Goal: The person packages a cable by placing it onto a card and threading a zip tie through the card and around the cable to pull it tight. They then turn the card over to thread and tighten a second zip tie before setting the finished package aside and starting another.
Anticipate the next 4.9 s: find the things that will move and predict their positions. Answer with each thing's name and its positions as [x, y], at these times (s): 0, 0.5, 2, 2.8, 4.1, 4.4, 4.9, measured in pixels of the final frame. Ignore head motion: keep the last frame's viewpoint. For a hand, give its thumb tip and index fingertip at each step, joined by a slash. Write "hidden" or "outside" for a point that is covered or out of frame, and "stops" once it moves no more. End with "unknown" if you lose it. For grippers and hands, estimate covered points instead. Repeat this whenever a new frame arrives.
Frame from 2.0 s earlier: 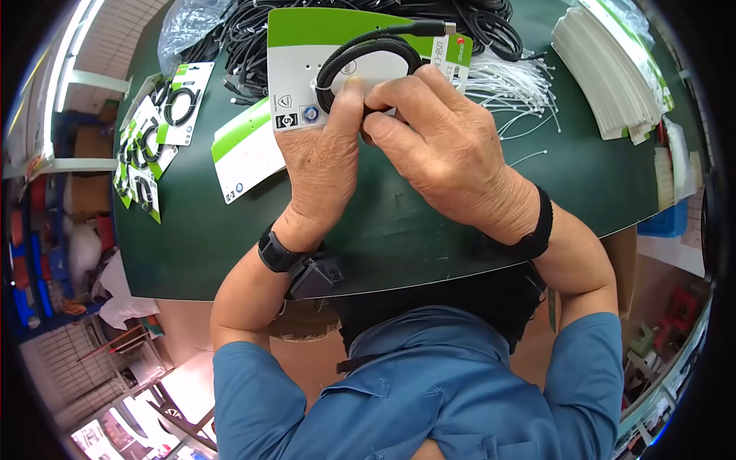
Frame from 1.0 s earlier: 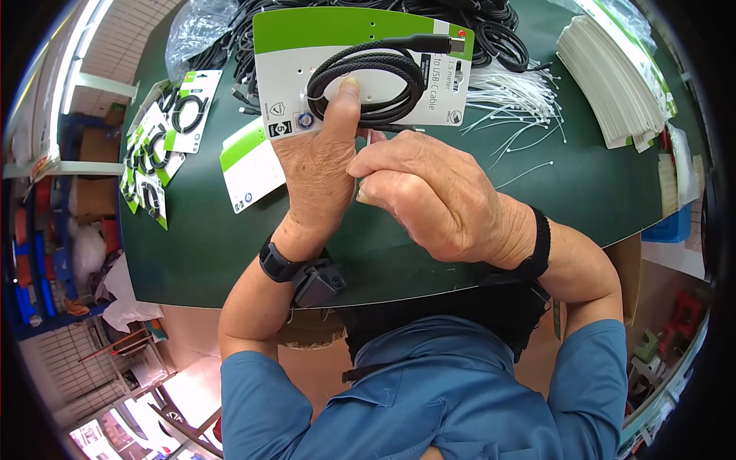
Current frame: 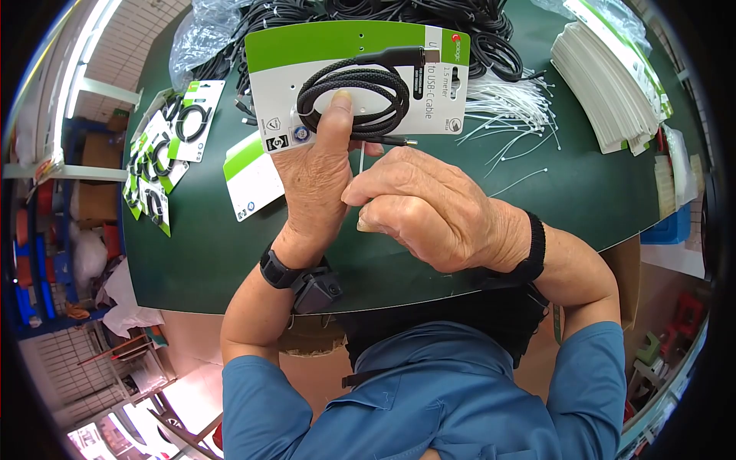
green and white packaging card: [357, 80] [361, 83] [366, 91] [357, 87] [365, 88] [370, 92] [383, 93]
coiled black cable: [354, 99] [356, 99] [381, 101] [381, 104] [389, 102] stops
white zip tie: [362, 159] [364, 160] [388, 133] [386, 149] [399, 154] [391, 155] [391, 147]
left hand: [343, 97]/[336, 84] [351, 95]/[333, 71] [371, 111]/[369, 97] [369, 110]/[367, 98] [386, 124]/[381, 109] [381, 114]/[383, 107] [382, 113]/[379, 102]
right hand: [367, 222]/[374, 214] [368, 216]/[377, 215] [403, 105]/[389, 98] [405, 157]/[383, 154] [404, 139]/[392, 134] [407, 137]/[397, 135] [416, 135]/[403, 127]

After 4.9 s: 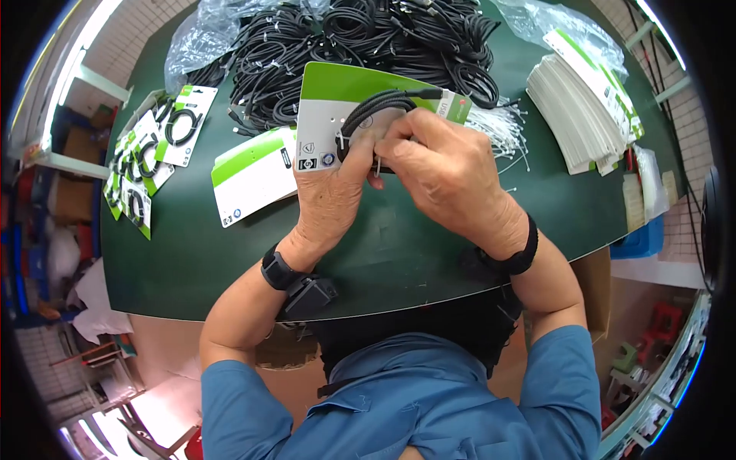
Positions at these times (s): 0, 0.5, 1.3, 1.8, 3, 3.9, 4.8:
green and white packaging card: [374, 115] [395, 129] [407, 146] [410, 146] [413, 125] [397, 130] [367, 106]
coiled black cable: [379, 124] [388, 144] [399, 170] [405, 169] [412, 153] [404, 160] [366, 119]
white zip tie: [378, 163] [386, 171] [394, 190] [397, 185] [397, 168] hidden [360, 150]
left hand: [372, 133]/[369, 123] [379, 140]/[370, 118] [385, 167]/[383, 144] [389, 170]/[385, 142] [395, 152]/[393, 135] [384, 159]/[387, 141] [358, 132]/[348, 111]
right hand: [401, 154]/[390, 147] [477, 58]/[466, 55] [440, 154]/[423, 140] [400, 143]/[411, 126] [428, 98]/[442, 105] [420, 108]/[426, 113] [403, 141]/[400, 111]

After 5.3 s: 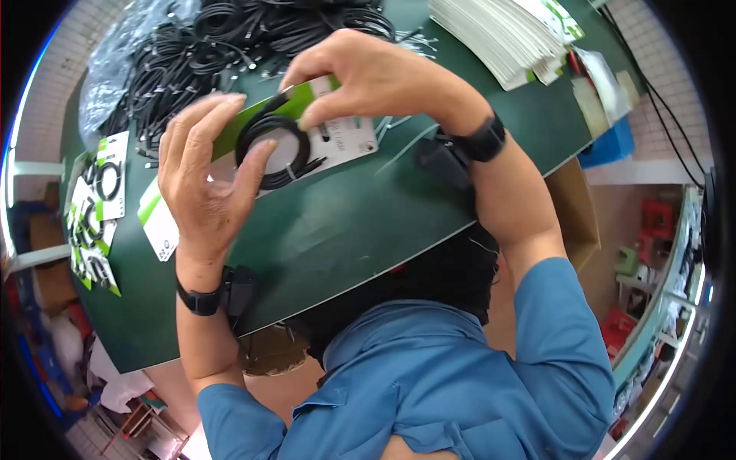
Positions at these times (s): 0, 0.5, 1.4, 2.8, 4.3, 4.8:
green and white packaging card: [287, 136] [299, 148] [207, 84] [277, 3] [274, 134] [267, 131]
coiled black cable: [273, 151] [279, 163] [201, 98] outside [274, 134] [265, 132]
white zip tie: [291, 174] [299, 180] [228, 111] outside [286, 156] [275, 151]
left hand: [261, 137]/[240, 97] [271, 142]/[260, 116] [187, 76]/[168, 53] outside [282, 131]/[259, 115] [271, 124]/[242, 115]
right hand: [309, 123]/[294, 92] [304, 134]/[291, 112] [263, 141]/[256, 127] [232, 228]/[229, 185] [301, 116]/[285, 85] [284, 105]/[281, 85]

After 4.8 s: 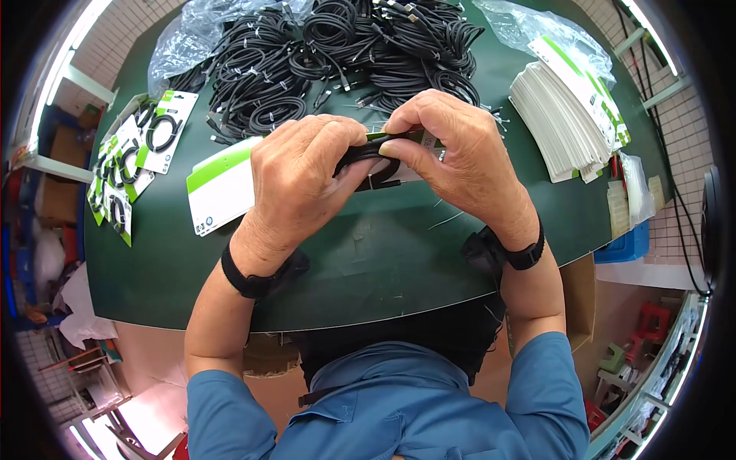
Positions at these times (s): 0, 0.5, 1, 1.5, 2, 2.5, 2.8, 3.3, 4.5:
green and white packaging card: [370, 163] [373, 156] [370, 166] [371, 166] [371, 168] [375, 166] [367, 173] [378, 176] [398, 187]
coiled black cable: [368, 163] [371, 156] [370, 167] [370, 169] [369, 171] [356, 173] [355, 179] [363, 185] [383, 195]
white zip tie: [371, 183] [375, 178] [368, 183] [370, 184] [368, 186] [361, 189] [354, 196] [355, 204] hidden
white zip tie: hidden hidden hidden hidden hidden hidden hidden [412, 119] [424, 91]
left hand: [373, 157]/[358, 141] [357, 152]/[358, 140] [353, 162]/[353, 151] [356, 163]/[357, 155] [356, 165]/[352, 159] [334, 157]/[331, 157] [339, 164]/[336, 159] [351, 174]/[342, 173] [364, 187]/[366, 181]
right hand: [392, 146]/[397, 128] [395, 145]/[409, 126] [397, 156]/[409, 140] [398, 159]/[410, 148] [397, 161]/[407, 149] [431, 130]/[430, 122] [423, 141]/[423, 132] [423, 125]/[426, 121] [423, 101]/[423, 98]

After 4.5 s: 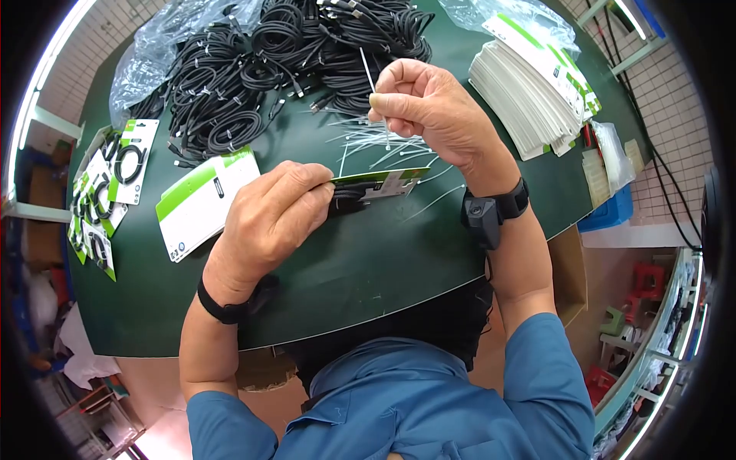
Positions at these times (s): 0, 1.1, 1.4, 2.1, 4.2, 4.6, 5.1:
white zip tie: [373, 87] [351, 118] [337, 119] [329, 129] hidden [330, 135] [335, 180]
right hand: [372, 98]/[372, 95] [349, 92]/[348, 97] [331, 105]/[333, 109] [322, 130]/[327, 133] unknown

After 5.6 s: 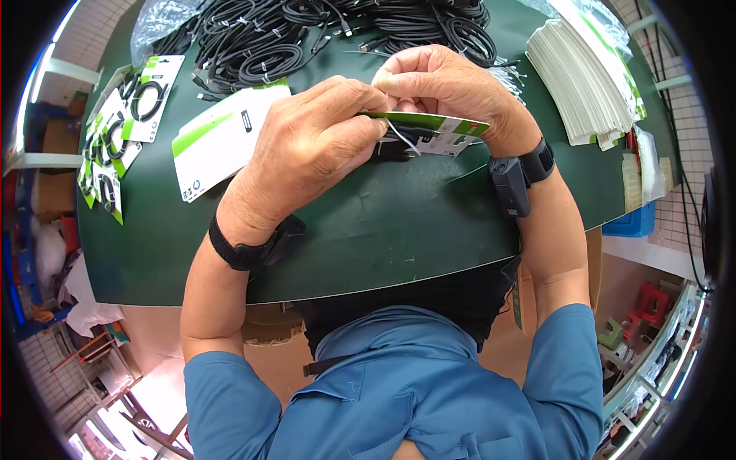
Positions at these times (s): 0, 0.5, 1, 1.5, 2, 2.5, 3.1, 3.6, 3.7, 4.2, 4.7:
green and white packaging card: [405, 133] [401, 138] [367, 135] [369, 140] [374, 143] [376, 146] [370, 145] [366, 146] [366, 145] [359, 139] [350, 139]
coiled black cable: [392, 140] [384, 146] [362, 142] [364, 142] [371, 147] [374, 150] [369, 150] [365, 150] [365, 149] [358, 142] [351, 142]
white zip tie: [381, 149] [373, 156] [366, 163] [370, 168] [379, 173] [382, 176] [378, 178] [375, 177] [376, 176] [370, 171] [365, 171]
white zip tie: [401, 136] [421, 108] [382, 75] [381, 74] [376, 82] [377, 77] [374, 70] [375, 136] [379, 142] [362, 108] [359, 111]
left hand: [370, 132]/[367, 131] [361, 130]/[359, 124] [354, 120]/[352, 107] [347, 123]/[347, 105] [353, 126]/[348, 107] [359, 129]/[359, 106] [351, 129]/[349, 108] [364, 121]/[352, 109] [365, 124]/[350, 112] [350, 117]/[340, 103] [333, 117]/[332, 100]
right hand: [385, 87]/[379, 98] [379, 101]/[368, 103] [397, 72]/[386, 49] [365, 98]/[372, 85] [352, 95]/[368, 81] [353, 84]/[369, 72] [362, 82]/[362, 69] [381, 142]/[356, 131] [382, 147]/[358, 134] [373, 138]/[352, 124] [377, 130]/[356, 135]

